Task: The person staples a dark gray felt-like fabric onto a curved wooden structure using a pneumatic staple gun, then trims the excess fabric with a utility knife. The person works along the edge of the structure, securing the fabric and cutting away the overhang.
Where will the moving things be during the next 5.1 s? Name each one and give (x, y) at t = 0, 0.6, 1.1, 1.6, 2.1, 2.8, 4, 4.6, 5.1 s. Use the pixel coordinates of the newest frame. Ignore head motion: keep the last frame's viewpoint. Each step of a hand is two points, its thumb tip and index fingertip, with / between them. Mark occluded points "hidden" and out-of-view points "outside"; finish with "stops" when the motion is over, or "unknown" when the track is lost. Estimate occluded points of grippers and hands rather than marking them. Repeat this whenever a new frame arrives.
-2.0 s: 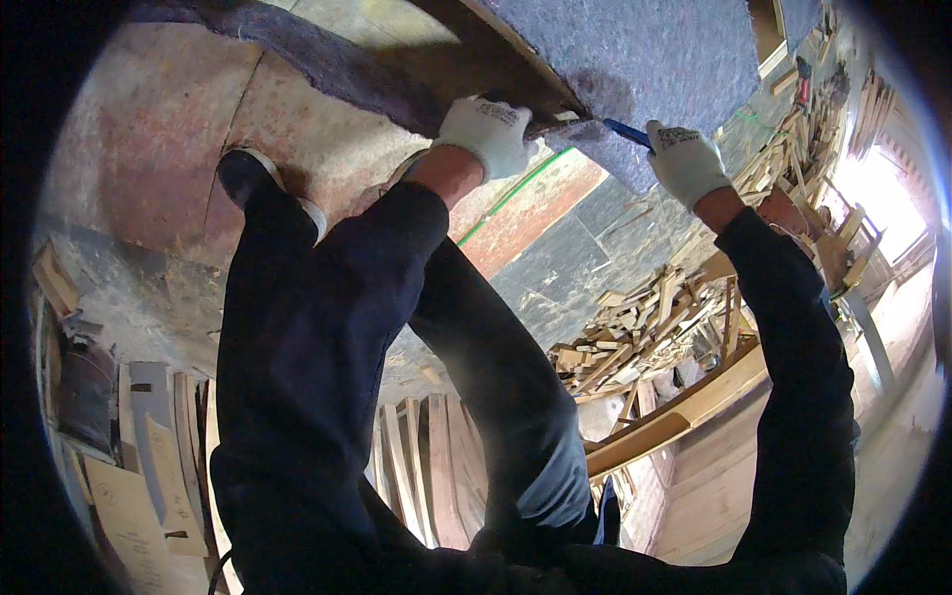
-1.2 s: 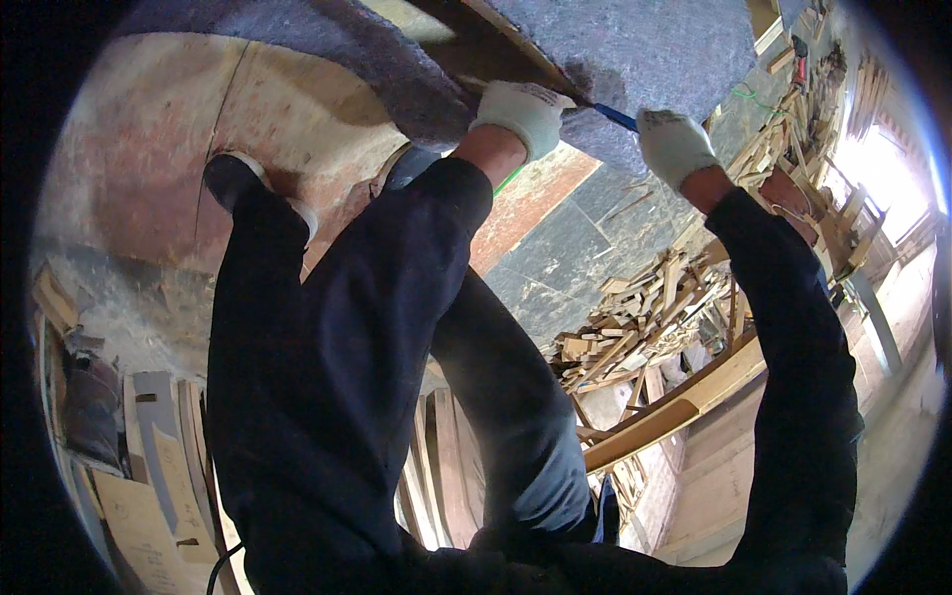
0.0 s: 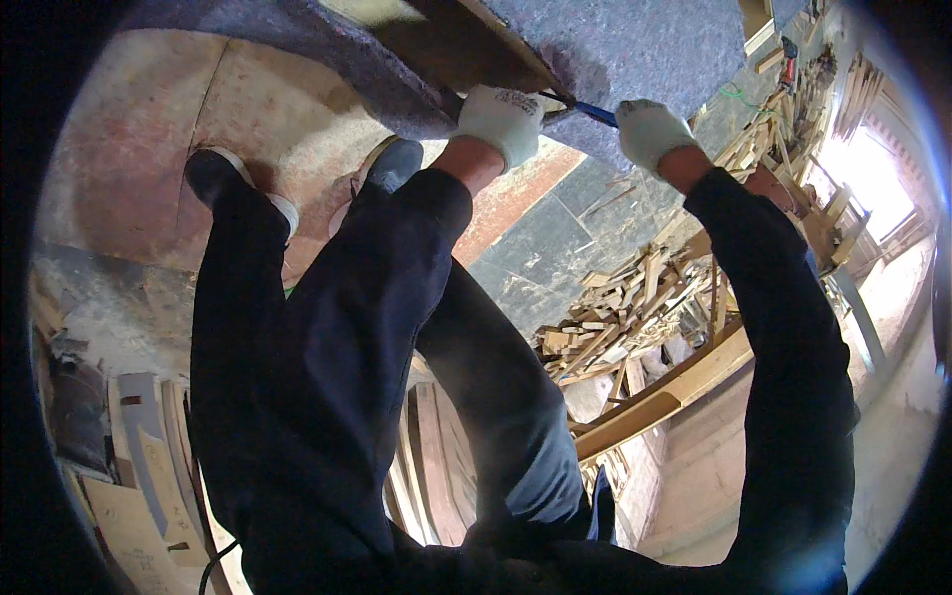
blue utility knife: (593, 112) (615, 135) (630, 135) (603, 132) (613, 142) (633, 156) (640, 171) (642, 178) (644, 183)
long strip of gray felt: (305, 33) (301, 37) (317, 47) (314, 51) (315, 55) (312, 70) (314, 77) (303, 83) (304, 79)
left hand: (530, 124)/(524, 121) (517, 132)/(515, 126) (518, 144)/(515, 142) (517, 150)/(515, 143) (507, 154)/(508, 147) (505, 161)/(505, 156) (495, 166)/(497, 162) (483, 169)/(486, 165) (489, 168)/(482, 162)
right hand: (624, 126)/(625, 123) (641, 149)/(643, 147) (657, 154)/(659, 148) (630, 142)/(632, 142) (637, 156)/(638, 154) (656, 171)/(660, 164) (661, 184)/(664, 184) (659, 189)/(661, 190) (661, 195)/(664, 197)

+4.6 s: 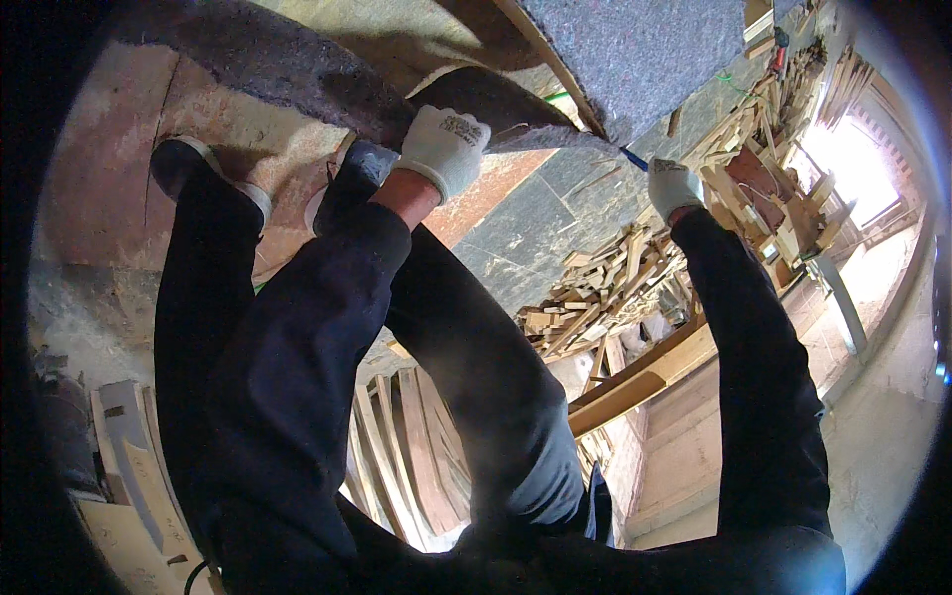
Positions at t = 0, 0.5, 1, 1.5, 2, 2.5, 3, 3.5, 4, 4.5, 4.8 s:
blue utility knife: (635, 159) (636, 164) (625, 158) (643, 172) (690, 262) (566, 195) hidden outside outside outside outside
long strip of gray felt: (275, 59) (277, 54) (273, 68) (259, 62) (257, 72) hidden hidden hidden hidden hidden hidden
left hand: (472, 148)/(475, 144) (479, 147)/(471, 140) (466, 147)/(465, 144) (466, 147)/(464, 146) (369, 145)/(368, 147) (67, 363)/(64, 364) (196, 537)/(171, 509) unknown
right hand: (653, 171)/(655, 172) (655, 177)/(657, 179) (644, 169)/(646, 168) (661, 184)/(663, 186) (693, 281)/(699, 276) (582, 230)/(588, 226) unknown

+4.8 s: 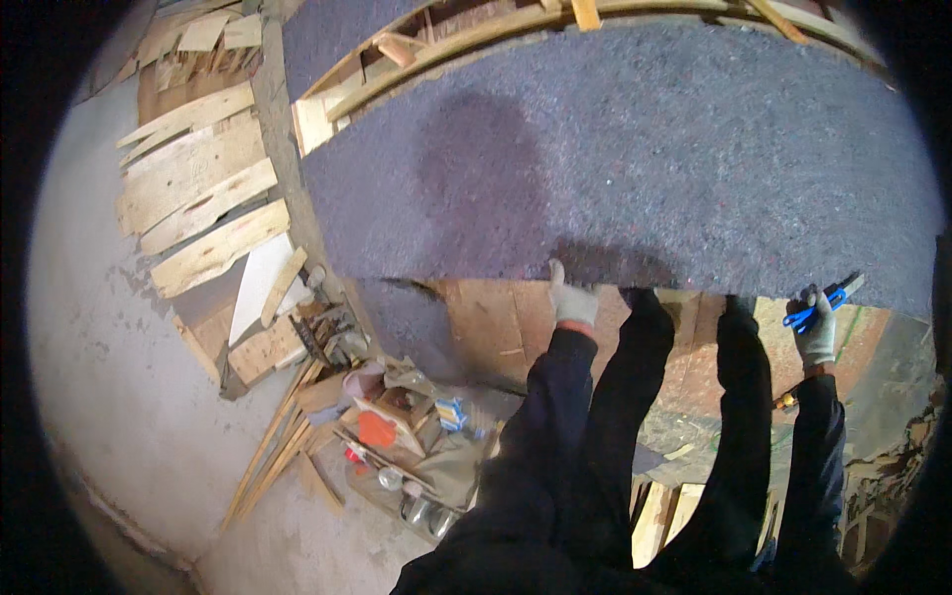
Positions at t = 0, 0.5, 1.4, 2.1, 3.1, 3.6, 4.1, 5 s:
blue utility knife: (824, 303) (844, 334) (925, 213) hidden hidden hidden hidden hidden
curved wooden frame covered with gray felt: (617, 134) (650, 150) (850, 51) (693, 124) (698, 104) (708, 85) (718, 83) (487, 107)
left hand: (553, 261)/(572, 248) (522, 303)/(539, 297) (360, 62)/(446, 31) (415, 278)/(383, 271) (348, 284)/(367, 260) (335, 262)/(334, 246) (311, 276)/(329, 253) (270, 266)/(315, 251)
right hand: (820, 291)/(816, 298) (834, 327)/(824, 327) unknown

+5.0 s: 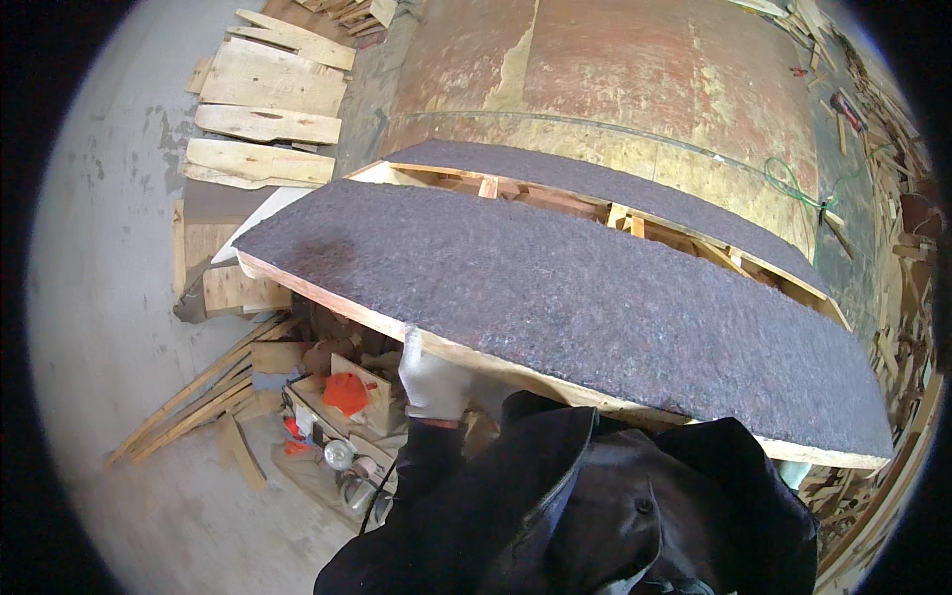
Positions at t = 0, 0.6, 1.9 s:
curved wooden frame covered with gray felt: (565, 268) (739, 252) (817, 196)
left hand: (409, 331)/(441, 331) (426, 243)/(439, 232) (774, 349)/(777, 360)
right hand: (797, 441)/(789, 428) (818, 401)/(819, 396) (799, 374)/(795, 367)

